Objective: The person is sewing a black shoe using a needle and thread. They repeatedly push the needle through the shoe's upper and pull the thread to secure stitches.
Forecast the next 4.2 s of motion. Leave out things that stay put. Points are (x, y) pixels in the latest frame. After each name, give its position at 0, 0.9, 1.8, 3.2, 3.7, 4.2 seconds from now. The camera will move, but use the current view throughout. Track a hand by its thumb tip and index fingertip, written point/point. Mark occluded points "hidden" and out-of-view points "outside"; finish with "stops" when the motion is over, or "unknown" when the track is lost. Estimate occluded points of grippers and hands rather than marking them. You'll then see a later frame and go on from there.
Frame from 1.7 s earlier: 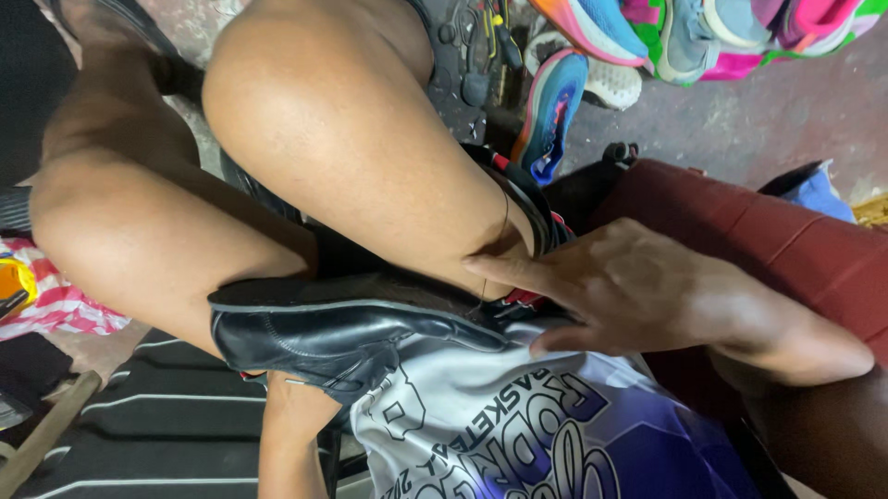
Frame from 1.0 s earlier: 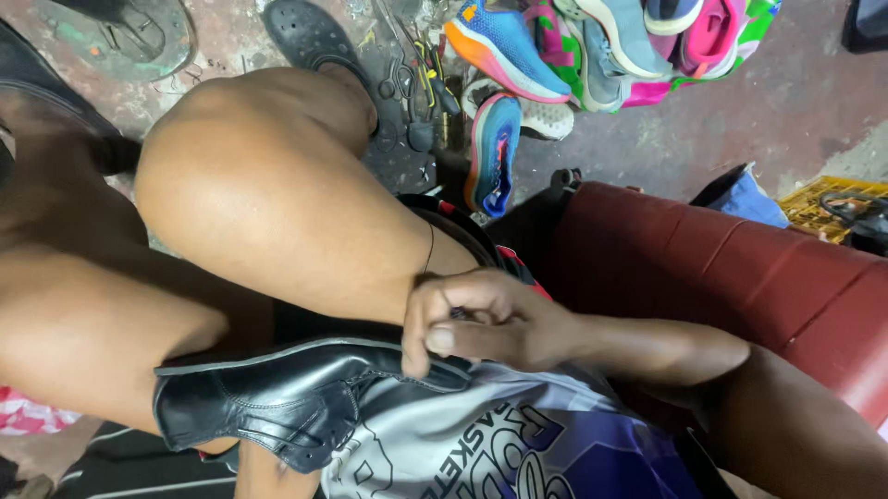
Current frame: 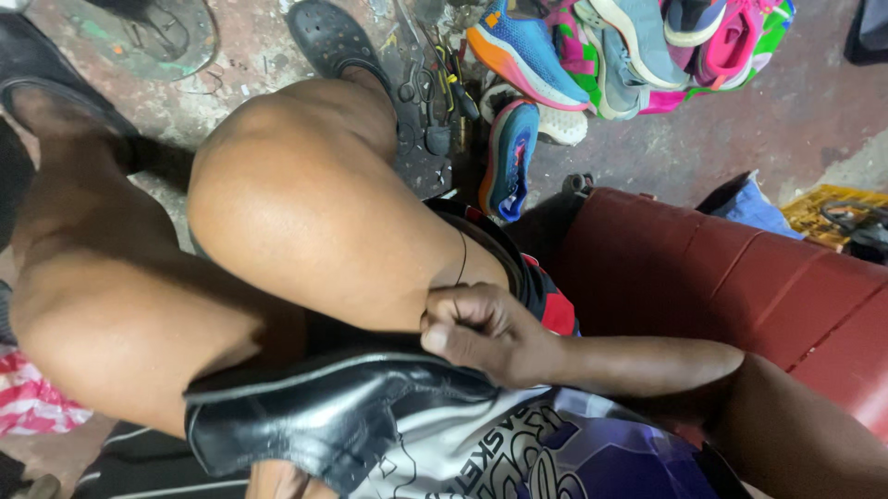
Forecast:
black leather lace-up shoe: (325, 413) (352, 427) (337, 403) (360, 365) (353, 351) (359, 369)
sewing awl needle: hidden hidden (425, 445) hidden hidden (461, 377)
black sewing thread: (462, 261) hidden (485, 323) stops
left hand: (360, 426)/(319, 354) (401, 486)/(374, 433) (409, 470)/(383, 401) (454, 399)/(424, 365) (448, 380)/(422, 352) (445, 401)/(413, 366)
right hand: (429, 333)/(459, 351) (505, 346)/(474, 337) (488, 447)/(435, 433) (522, 387)/(464, 371) (495, 377)/(467, 356) (492, 369)/(480, 371)

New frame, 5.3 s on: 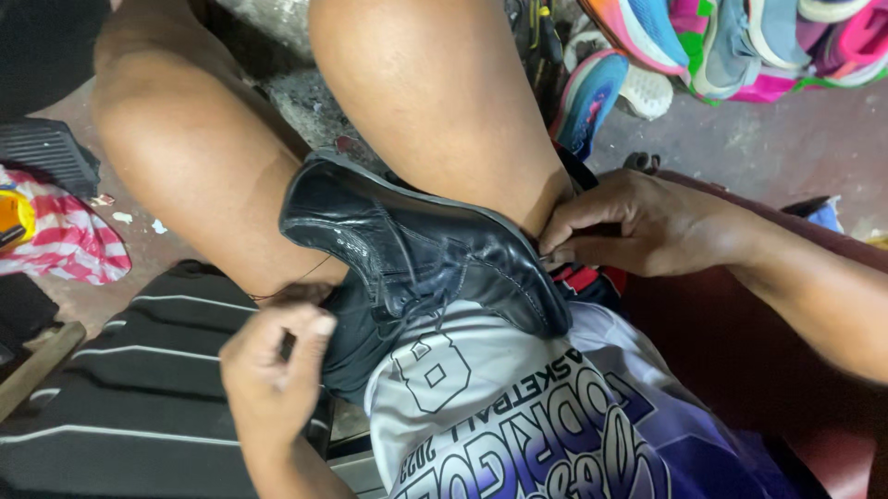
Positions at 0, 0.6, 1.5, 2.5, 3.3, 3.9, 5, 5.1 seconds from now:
black leather lace-up shoe: (420, 252) (413, 258) (392, 275) (380, 279) (422, 242) (417, 237) stops
sewing awl needle: (547, 256) (536, 268) (521, 263) hidden (563, 266) (561, 268) hidden hidden
black sewing thread: (298, 277) (269, 287) (546, 229) (549, 221) (584, 194) (577, 245) (535, 186) (550, 211)
left hand: (331, 309)/(319, 312) (352, 268)/(353, 292) (420, 303)/(426, 280) (395, 307)/(394, 285) (559, 267)/(549, 243) (474, 285)/(502, 240) (547, 318)/(531, 175) (547, 310)/(524, 169)
right hand: (564, 262)/(546, 263) (562, 267)/(540, 262) (570, 310)/(535, 276) (547, 270)/(593, 246) (583, 261)/(632, 232) (566, 297)/(564, 288) (785, 54)/(791, 58) (693, 157)/(683, 144)

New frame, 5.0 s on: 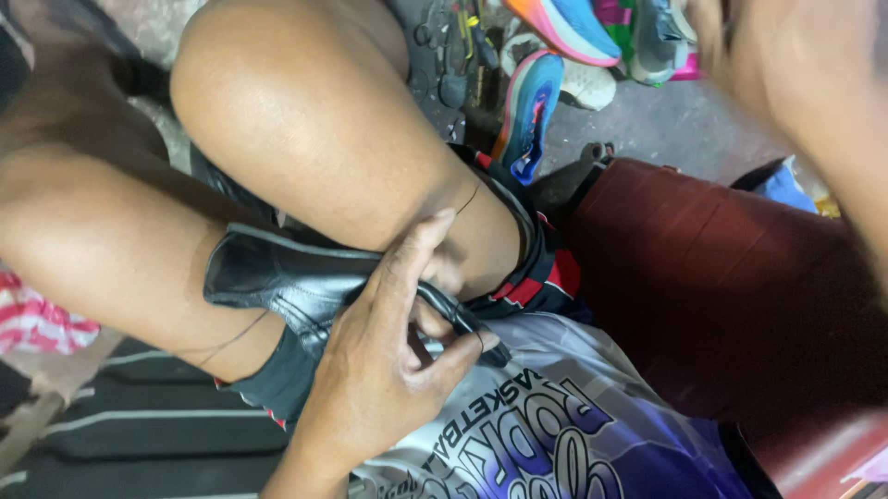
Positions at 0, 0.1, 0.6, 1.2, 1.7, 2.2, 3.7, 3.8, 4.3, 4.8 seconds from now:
black leather lace-up shoe: (336, 291) (332, 288) (333, 283) (347, 302) (367, 290) (370, 288) (352, 309) (346, 310) (346, 313) (336, 309)
sewing awl needle: hidden hidden (500, 298) (482, 290) (499, 287) (508, 281) (485, 295) (484, 301) (460, 302) (456, 286)
black sewing thread: (465, 205) (474, 235) (472, 261) (494, 280) (270, 330) (284, 320) (493, 226) (491, 233) (493, 226) (492, 224)
left hand: (485, 344)/(437, 207) (483, 337)/(429, 202) (468, 323)/(431, 203) (300, 350)/(263, 326) (240, 344)/(232, 355) (293, 332)/(273, 336) (296, 336)/(302, 326) (319, 326)/(324, 325) (310, 341)/(320, 335) (288, 318)/(297, 337)
right hand: (702, 24)/(710, 27) (623, 147)/(610, 135) (515, 285)/(474, 228) (469, 350)/(438, 261) (471, 340)/(443, 269) (473, 337)/(444, 268) (456, 360)/(425, 276) (474, 379)/(433, 268) (473, 380)/(441, 275) (462, 368)/(452, 290)

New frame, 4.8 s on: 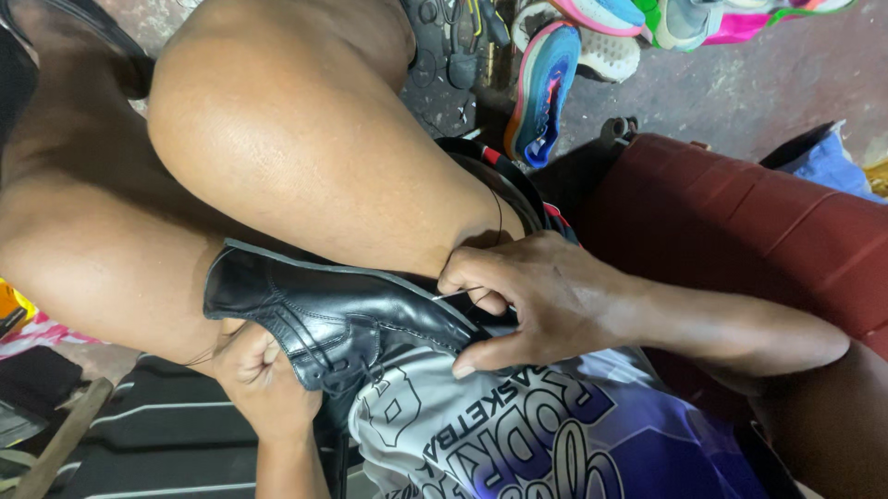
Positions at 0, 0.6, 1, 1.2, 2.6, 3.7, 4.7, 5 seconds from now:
black leather lace-up shoe: (340, 316) (353, 327) (351, 336) (345, 331) (357, 337) (355, 318) stops
sewing awl needle: (461, 292) (466, 280) (470, 270) (467, 306) (442, 383) (462, 324) hidden hidden
black sewing thread: (498, 222) (479, 210) (480, 217) (476, 221) (201, 351) stops
left hand: (294, 324)/(303, 342) (363, 366)/(353, 344) (312, 373)/(312, 348) (212, 369)/(186, 361) (421, 410)/(391, 372) (389, 398)/(362, 323) (452, 343)/(417, 307) (441, 329)/(412, 295)
right hand: (468, 377)/(457, 295) (475, 280)/(494, 306) (449, 277)/(478, 304) (469, 268)/(475, 311) (500, 390)/(441, 373) (515, 334)/(464, 319) (513, 339)/(461, 303) (492, 327)/(478, 309)

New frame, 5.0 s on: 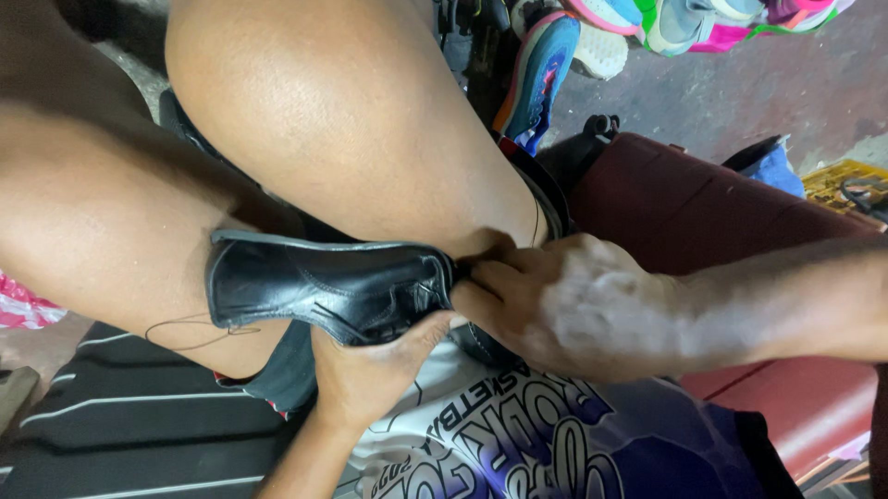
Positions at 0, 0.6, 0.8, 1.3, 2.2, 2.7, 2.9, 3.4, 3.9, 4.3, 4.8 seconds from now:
black leather lace-up shoe: (358, 291) (371, 290) (385, 288) (402, 273) (407, 272) (403, 268) (399, 276) (367, 297) (367, 292) (358, 296) (353, 292)
sewing awl needle: hidden hidden (521, 277) (530, 262) (531, 264) (531, 260) (524, 271) (493, 292) (489, 293) (477, 296) (477, 295)
black sewing thread: (187, 333) (187, 333) (187, 338) (185, 348) (217, 333) (203, 354) (198, 359) (184, 371) (235, 320) (267, 324) (259, 316)
left hand: (453, 316)/(424, 277) (358, 363)/(326, 305) (315, 359)/(255, 328) (143, 398)/(152, 391) (127, 363)/(125, 364) (322, 356)/(294, 355) (179, 411)/(200, 387) (353, 311)/(366, 323) (397, 312)/(392, 271) (392, 315)/(395, 281) (381, 316)/(387, 285)
right hand: (508, 316)/(495, 296) (518, 296)/(497, 289) (536, 272)/(510, 271) (548, 265)/(523, 264) (549, 268)/(524, 267) (557, 266)/(528, 264) (549, 272)/(520, 272) (525, 284)/(502, 284) (522, 295)/(496, 287) (538, 306)/(494, 287) (520, 308)/(492, 287)

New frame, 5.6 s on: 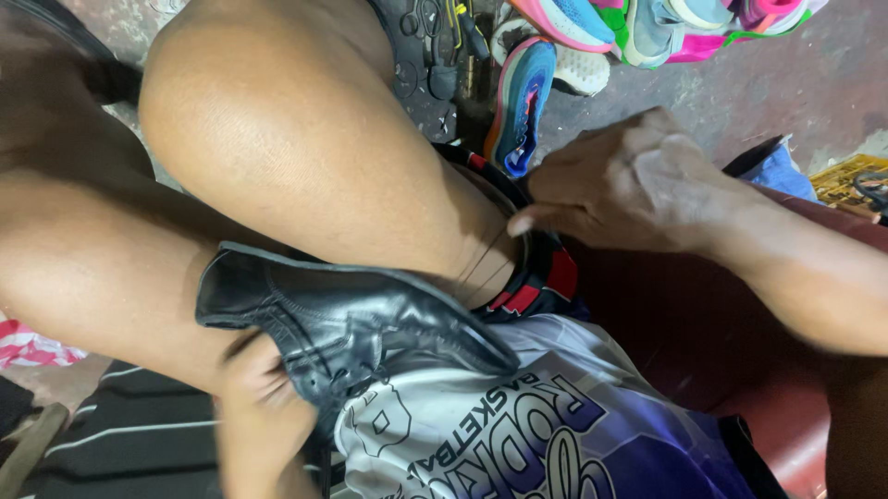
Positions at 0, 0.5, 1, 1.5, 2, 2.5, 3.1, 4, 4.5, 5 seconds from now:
black leather lace-up shoe: (344, 319) (323, 312) (317, 305) (321, 297) (331, 301) (326, 311) (353, 313) (338, 316) (344, 322) (346, 318)
sewing awl needle: hidden hidden hidden (557, 229) (474, 295) hidden hidden (489, 293) (483, 291) (499, 308)
black sewing thread: (486, 256) (474, 262) (472, 287) (481, 298) (448, 306) (463, 259) (472, 257) (230, 357) (198, 382) (481, 215)
left hand: (328, 364)/(327, 329) (495, 311)/(471, 277) (424, 305)/(420, 254) (450, 303)/(454, 231) (498, 340)/(435, 211) (501, 345)/(413, 211) (291, 341)/(285, 321) (139, 408)/(131, 450) (280, 367)/(273, 355) (333, 336)/(313, 344)
right hand: (515, 236)/(566, 202) (503, 283)/(540, 250) (573, 310)/(578, 303) (541, 272)/(548, 256) (472, 309)/(472, 301) (701, 69)/(683, 78) (503, 274)/(449, 235) (450, 349)/(420, 286) (459, 349)/(428, 283) (515, 363)/(451, 257)

